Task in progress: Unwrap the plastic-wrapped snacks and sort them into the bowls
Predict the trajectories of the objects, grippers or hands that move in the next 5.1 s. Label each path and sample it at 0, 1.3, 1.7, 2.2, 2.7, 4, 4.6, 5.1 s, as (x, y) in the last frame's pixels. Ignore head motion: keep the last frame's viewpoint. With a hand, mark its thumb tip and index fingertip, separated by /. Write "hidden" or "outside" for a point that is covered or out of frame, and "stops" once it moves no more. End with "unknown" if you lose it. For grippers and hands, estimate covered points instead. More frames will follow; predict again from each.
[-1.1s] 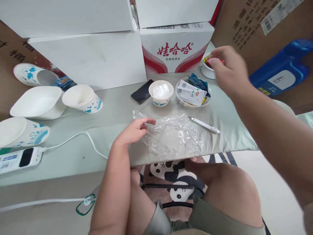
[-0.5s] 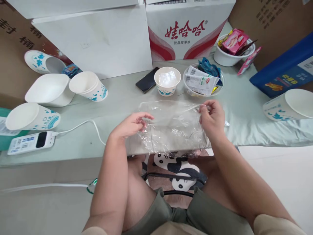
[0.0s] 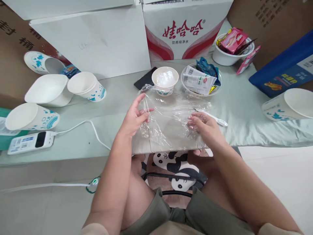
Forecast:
clear plastic wrapper: (171, 119) (172, 129) (173, 123) (173, 126) (176, 123) (176, 116) (171, 126) (176, 121)
left hand: (152, 113)/(143, 92) (157, 153)/(164, 145) (150, 123)/(147, 120) (150, 127)/(148, 124) (172, 144)/(173, 135) (168, 123)/(167, 122) (161, 129)/(158, 120) (173, 126)/(169, 123)
right hand: (191, 115)/(195, 114) (192, 141)/(189, 143) (197, 122)/(198, 124) (198, 114)/(199, 113) (183, 134)/(180, 126) (185, 126)/(190, 112) (175, 142)/(171, 135) (187, 119)/(185, 122)

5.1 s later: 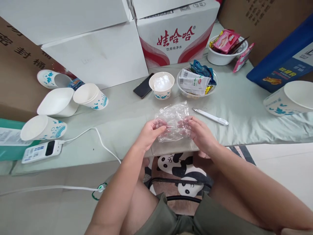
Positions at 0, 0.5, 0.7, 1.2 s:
clear plastic wrapper: (174, 122) (177, 131) (176, 133) hidden
left hand: (171, 128)/(168, 125) (165, 127)/(164, 127) (163, 123)/(164, 130) (158, 124)/(157, 112)
right hand: (184, 120)/(183, 123) (188, 122)/(187, 124) (191, 125)/(190, 136) unknown

